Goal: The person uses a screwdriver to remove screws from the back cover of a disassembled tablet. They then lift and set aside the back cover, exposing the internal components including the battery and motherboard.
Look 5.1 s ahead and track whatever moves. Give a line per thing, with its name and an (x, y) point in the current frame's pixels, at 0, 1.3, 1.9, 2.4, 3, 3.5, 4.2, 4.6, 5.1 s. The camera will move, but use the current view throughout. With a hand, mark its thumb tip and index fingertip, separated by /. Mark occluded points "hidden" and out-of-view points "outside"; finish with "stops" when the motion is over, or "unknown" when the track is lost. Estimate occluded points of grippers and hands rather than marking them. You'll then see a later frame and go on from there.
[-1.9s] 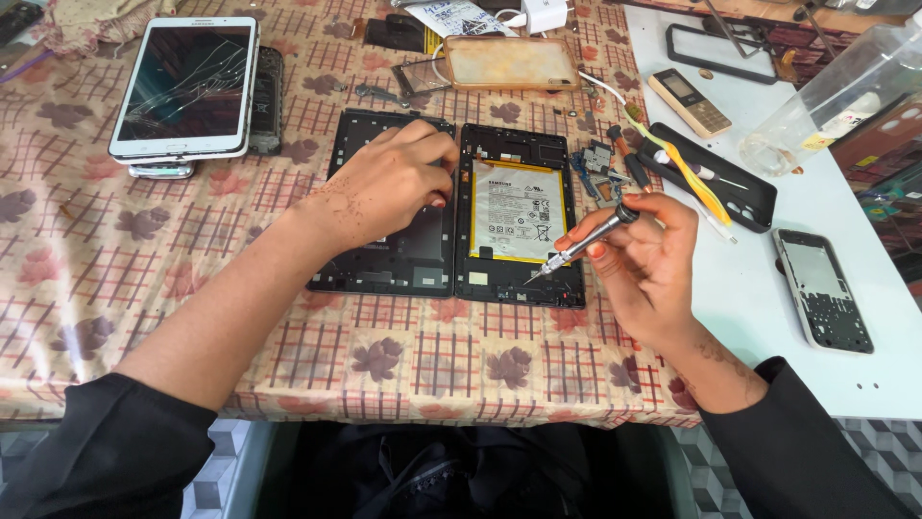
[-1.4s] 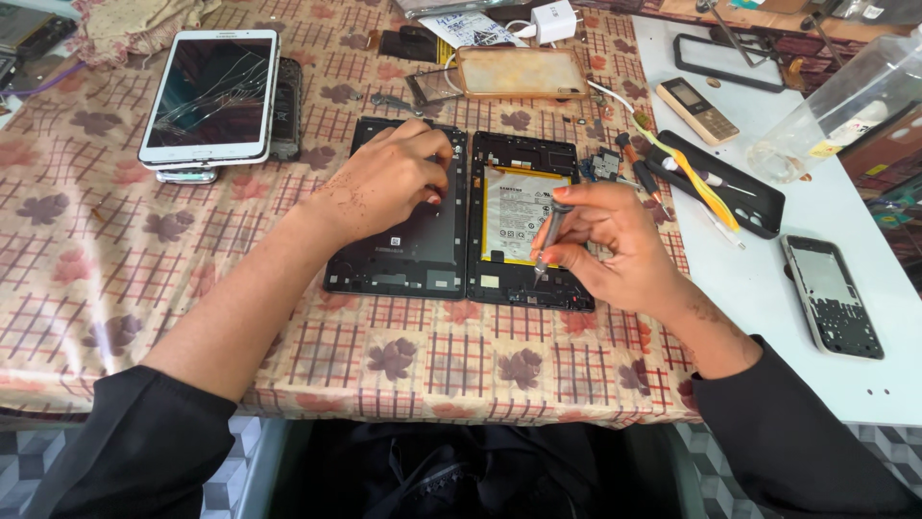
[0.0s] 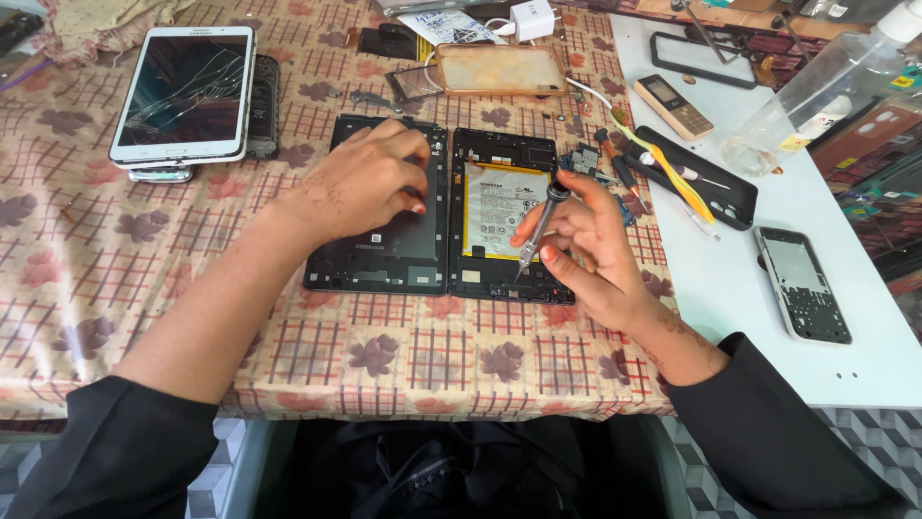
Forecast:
left hand: (419, 209)/(420, 194) (427, 214)/(422, 196) (447, 220)/(436, 202) (498, 318)/(508, 277) (505, 294)/(504, 277) stops

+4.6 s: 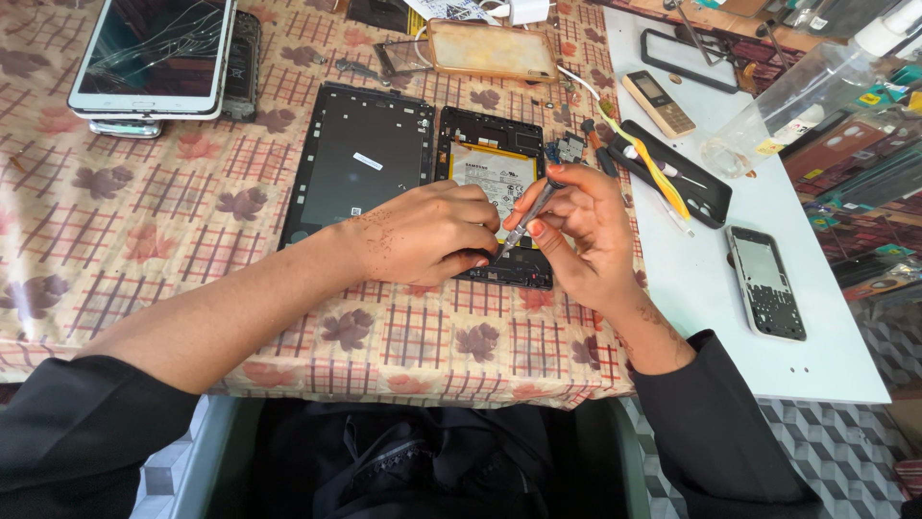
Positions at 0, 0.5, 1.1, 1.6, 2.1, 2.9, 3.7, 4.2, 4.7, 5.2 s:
right hand: (532, 225)/(552, 168) (530, 231)/(552, 176) (530, 226)/(553, 171) (531, 222)/(558, 171) (533, 225)/(559, 174) (526, 231)/(554, 177) (521, 232)/(559, 186) (511, 238)/(544, 170) (526, 228)/(558, 163) (535, 222)/(589, 156)

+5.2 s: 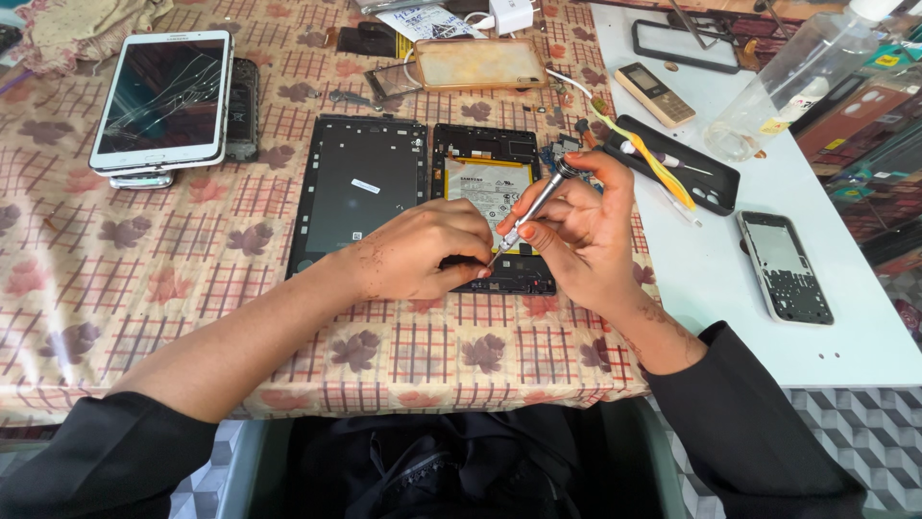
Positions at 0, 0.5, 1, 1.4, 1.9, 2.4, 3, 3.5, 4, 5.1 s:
silver precision screwdriver: (529, 215) (512, 232) (504, 241) stops
left hand: (481, 278)/(479, 268) (433, 223)/(439, 221) (398, 196)/(406, 193) (393, 203)/(398, 196) (385, 193)/(401, 193) (382, 201)/(409, 204) (378, 200)/(406, 203) (378, 203)/(408, 212) (380, 201)/(410, 210) (372, 192)/(398, 202)
right hand: (525, 229)/(568, 159) (512, 246)/(539, 179) (501, 261)/(521, 199) (508, 252)/(527, 195) (505, 255)/(523, 199) (498, 270)/(522, 196) (500, 262)/(517, 197) (492, 282)/(506, 197) (491, 281)/(504, 202) (495, 264)/(509, 193)

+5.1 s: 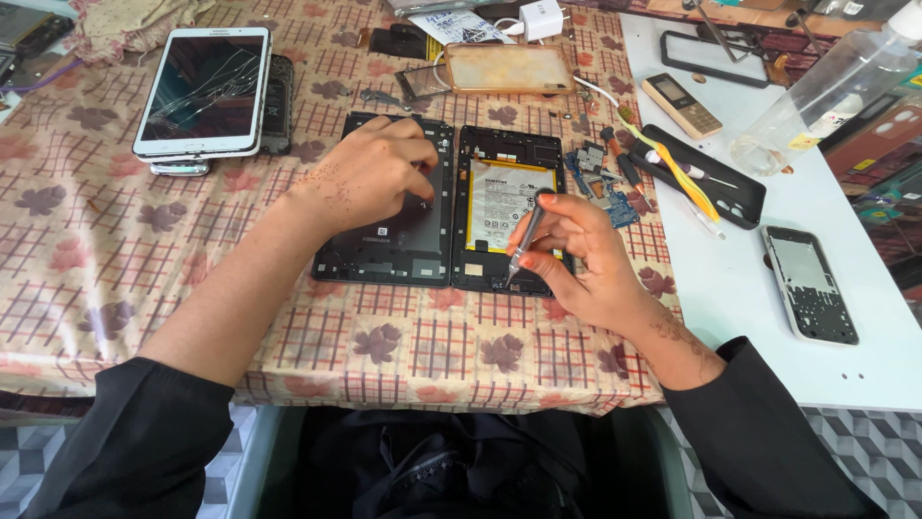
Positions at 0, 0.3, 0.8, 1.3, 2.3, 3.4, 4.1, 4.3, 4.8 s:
left hand: (401, 188)/(426, 199) (400, 192)/(428, 203) (448, 225)/(481, 242) (461, 255)/(504, 270) (462, 256)/(504, 273) (486, 283)/(506, 275) (481, 284)/(501, 281) stops
right hand: (521, 264)/(540, 193) (518, 269)/(539, 200) (531, 257)/(554, 182) (529, 270)/(547, 200) (528, 258)/(544, 194) (545, 251)/(575, 178) (541, 255)/(559, 190) stops

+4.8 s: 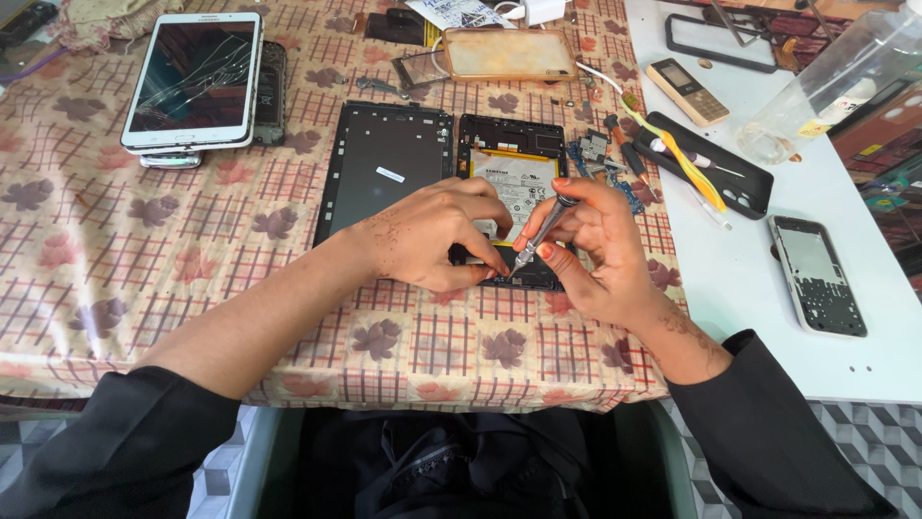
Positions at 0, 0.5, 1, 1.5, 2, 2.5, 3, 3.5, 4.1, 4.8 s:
left hand: (480, 280)/(498, 275) (479, 279)/(498, 276) (479, 280)/(500, 276) (480, 279)/(501, 277) (478, 289)/(495, 280) (479, 287)/(496, 279) (478, 280)/(500, 278) (467, 255)/(477, 243) (471, 248)/(481, 237) (475, 250)/(487, 232)
right hand: (539, 251)/(560, 186) (542, 250)/(560, 189) (537, 258)/(555, 194) (531, 259)/(553, 199) (540, 255)/(563, 193) (542, 261)/(558, 207) (522, 270)/(545, 215) (536, 252)/(553, 194) (514, 274)/(536, 210) (514, 280)/(533, 208)

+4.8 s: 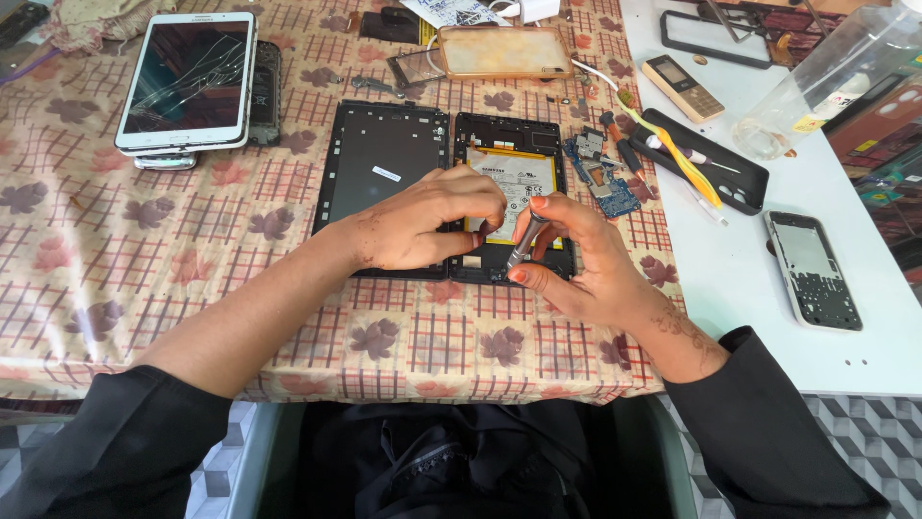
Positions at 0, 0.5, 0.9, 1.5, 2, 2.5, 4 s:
left hand: (472, 249)/(484, 232) (470, 251)/(482, 234) (474, 251)/(485, 233) (473, 250)/(481, 236) (472, 255)/(483, 246) (467, 271)/(485, 266) (469, 280)/(494, 273)
right hand: (512, 279)/(530, 207) (514, 269)/(531, 206) (516, 268)/(532, 206) (521, 259)/(536, 201) (530, 255)/(554, 194) (529, 255)/(551, 194) (536, 248)/(549, 188)

